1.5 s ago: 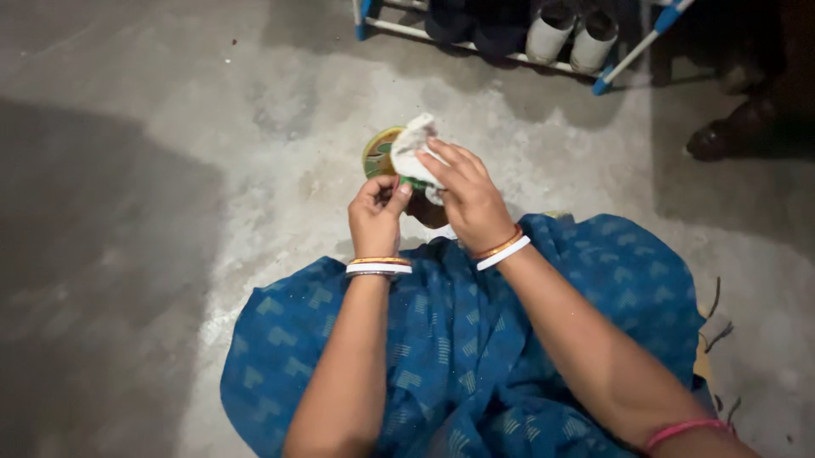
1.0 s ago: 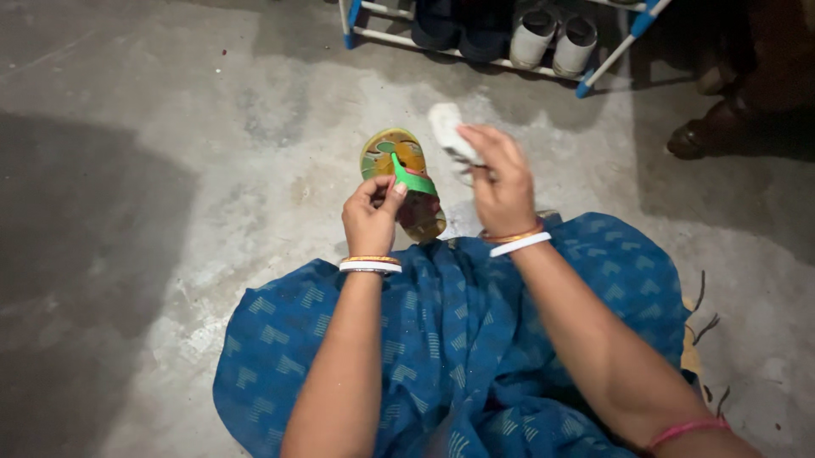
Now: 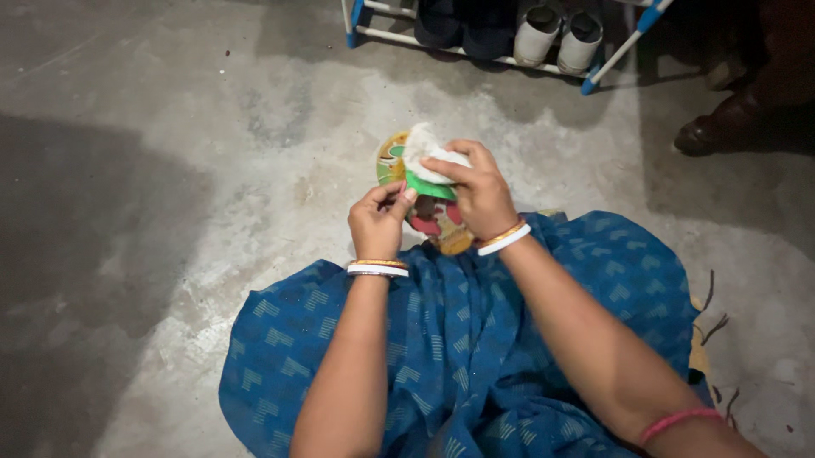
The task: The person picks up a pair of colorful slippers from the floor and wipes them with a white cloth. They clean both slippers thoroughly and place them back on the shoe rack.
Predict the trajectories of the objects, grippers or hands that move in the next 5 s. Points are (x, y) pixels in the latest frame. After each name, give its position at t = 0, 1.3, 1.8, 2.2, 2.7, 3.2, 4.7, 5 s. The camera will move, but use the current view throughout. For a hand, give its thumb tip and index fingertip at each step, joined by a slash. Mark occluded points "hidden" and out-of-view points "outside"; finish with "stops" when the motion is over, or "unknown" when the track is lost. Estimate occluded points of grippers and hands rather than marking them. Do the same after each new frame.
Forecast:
yellow slipper with green strap: (425, 193) (402, 180) (413, 175) (397, 171) (389, 177) (389, 179) (418, 188) (403, 182)
white cloth: (430, 155) (415, 165) (406, 161) (440, 190) (418, 181) (417, 171) (431, 149) (473, 170)
left hand: (412, 190)/(407, 182) (402, 193)/(399, 186) (387, 176)/(400, 168) (368, 175)/(369, 161) (386, 189)/(369, 167) (384, 184)/(366, 165) (410, 187)/(398, 165) (398, 184)/(387, 158)
right hand: (459, 180)/(426, 162) (438, 195)/(409, 168) (431, 195)/(405, 167) (464, 216)/(431, 202) (433, 207)/(407, 188) (450, 198)/(423, 171) (459, 182)/(426, 154) (502, 189)/(471, 166)

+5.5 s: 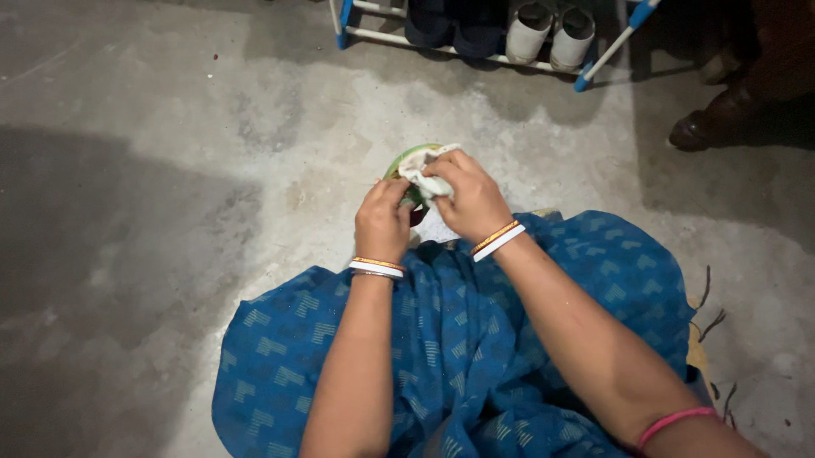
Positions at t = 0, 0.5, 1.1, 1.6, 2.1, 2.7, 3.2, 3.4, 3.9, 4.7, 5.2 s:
yellow slipper with green strap: (410, 186) (413, 212) (419, 210) (411, 228) (409, 226) (405, 220) (393, 205) (399, 210) (384, 199) (388, 204) (384, 198)
white cloth: (428, 172) (441, 169) (460, 164) (423, 189) (427, 178) (451, 162) (488, 196) (446, 142) (466, 146) (415, 136) (423, 193)
left hand: (405, 203)/(408, 182) (423, 218)/(433, 193) (397, 207)/(410, 189) (398, 209)/(410, 200) (395, 209)/(405, 203) (389, 205)/(401, 201) (364, 193)/(376, 180) (374, 194)/(384, 182) (356, 196)/(368, 173) (363, 198)/(367, 186) (358, 195)/(359, 189)
right hand: (439, 194)/(427, 169) (449, 181)/(437, 156) (462, 177)/(456, 157) (447, 204)/(413, 186) (456, 194)/(429, 176) (484, 187)/(451, 169) (503, 202)/(464, 190) (477, 174)/(449, 150) (491, 173)/(465, 146) (438, 172)/(421, 135) (451, 216)/(419, 187)

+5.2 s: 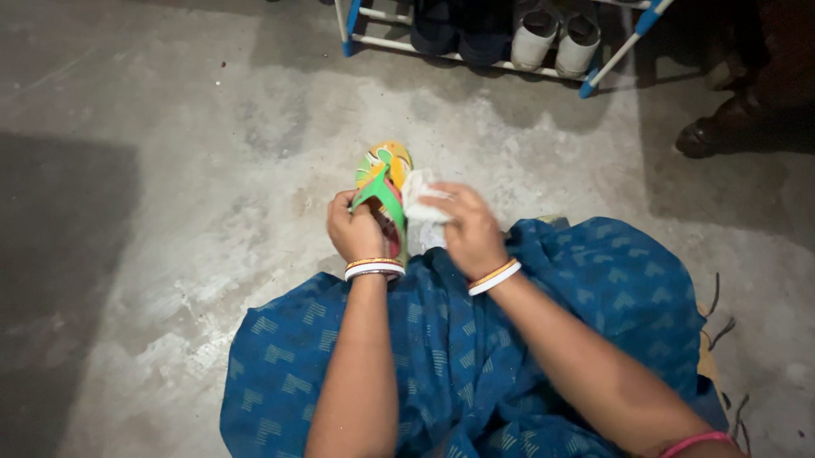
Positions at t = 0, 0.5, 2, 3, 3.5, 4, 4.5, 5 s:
yellow slipper with green strap: (385, 204) (405, 198) (381, 175) (401, 196) (393, 188) (415, 198) (420, 206) (424, 218)
white cloth: (424, 198) (441, 198) (432, 203) (403, 171) (453, 162) (454, 193) (435, 169) (414, 176)
left hand: (358, 200)/(360, 194) (392, 195)/(386, 196) (366, 184)/(368, 185) (393, 198)/(391, 197) (379, 191)/(379, 193) (401, 198)/(401, 199) (413, 203)/(408, 202) (420, 224)/(416, 208)
right hand: (452, 221)/(420, 193) (460, 211)/(436, 182) (456, 218)/(428, 204) (429, 198)/(396, 175) (471, 188)/(453, 152) (477, 198)/(448, 188) (462, 197)/(431, 175) (444, 199)/(417, 184)

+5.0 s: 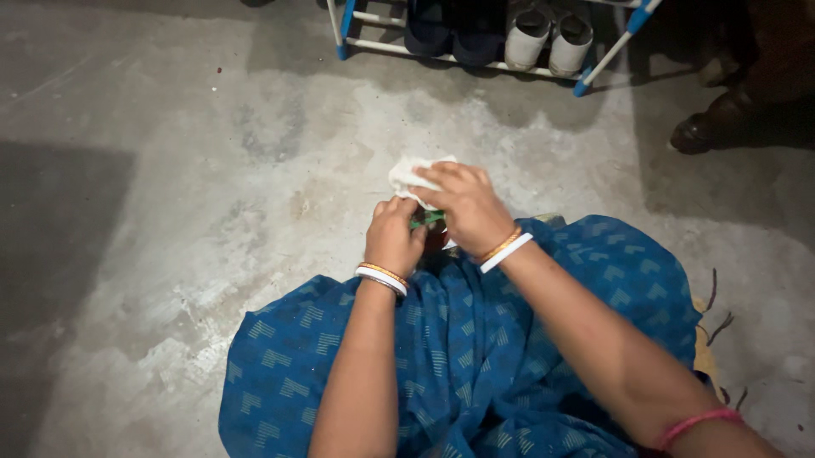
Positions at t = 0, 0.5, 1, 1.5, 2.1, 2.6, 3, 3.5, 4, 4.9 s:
yellow slipper with green strap: (427, 220) (421, 217) (420, 220) (422, 230) (420, 226) (416, 216) (415, 201) (406, 203) (376, 185) (398, 184)
white cloth: (416, 178) (468, 151) (466, 183) (425, 188) (432, 170) (428, 146) (432, 173) (404, 137) (456, 212) (406, 163)
left hand: (423, 226)/(419, 211) (413, 226)/(419, 207) (413, 229)/(423, 214) (409, 225)/(423, 212) (416, 219)/(410, 204) (414, 210)/(407, 211) (400, 198)/(398, 197) (386, 190)/(393, 187) (354, 182)/(355, 180) (374, 185)/(387, 170)
right hand: (447, 201)/(419, 186) (496, 178)/(468, 155) (487, 192)/(462, 176) (451, 202)/(425, 190) (461, 195)/(430, 175) (461, 178)/(433, 146) (463, 209)/(433, 174) (434, 172)/(409, 130) (483, 216)/(448, 203) (441, 192)/(406, 161)

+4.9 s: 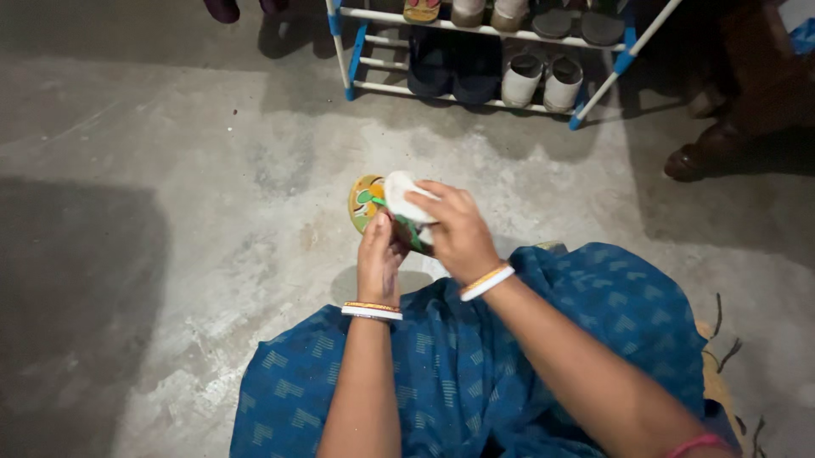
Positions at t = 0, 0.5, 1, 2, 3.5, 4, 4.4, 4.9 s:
yellow slipper with green strap: (402, 219) (388, 216) (385, 210) (367, 212) (381, 219) (392, 227) (406, 238) (395, 236)
white cloth: (410, 200) (431, 246) (393, 232) (458, 223) (446, 211) (436, 236) (407, 198) (429, 188)
left hand: (380, 220)/(392, 206) (340, 215)/(368, 196) (352, 211)/(367, 191) (354, 215)/(342, 193) (363, 210)/(366, 216) (383, 220)/(384, 215) (410, 234)/(408, 225) (401, 230)/(397, 224)
right hand: (443, 226)/(410, 198) (452, 258)/(420, 249) (415, 249)/(382, 232) (480, 238)/(447, 214) (474, 234)/(438, 200) (457, 244)/(427, 223) (437, 221)/(403, 195) (459, 218)/(424, 188)

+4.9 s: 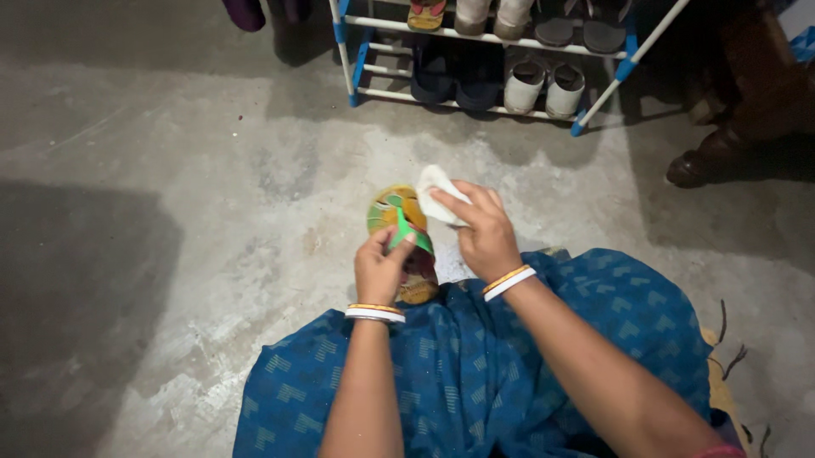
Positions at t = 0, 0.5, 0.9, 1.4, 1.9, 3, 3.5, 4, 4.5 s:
yellow slipper with green strap: (405, 243) (418, 245) (405, 245) (397, 246) (412, 238) (391, 226) (396, 220) (384, 229) (394, 238)
white cloth: (439, 196) (462, 206) (439, 206) (410, 218) (422, 187) (451, 213) (399, 230) (399, 223) (422, 243)
left hand: (411, 238)/(407, 231) (434, 256)/(426, 242) (438, 258)/(435, 251) (424, 262)/(430, 249) (424, 244)/(413, 231) (376, 228)/(376, 215) (360, 226)/(378, 209) (372, 230)/(372, 218) (385, 234)/(388, 228)
right hand: (469, 226)/(435, 196) (484, 230)/(451, 200) (454, 222)/(434, 203) (428, 234)/(406, 220) (437, 209)/(430, 170) (468, 228)/(447, 201) (420, 253)/(396, 231) (415, 243)/(400, 224) (437, 268)/(420, 254)

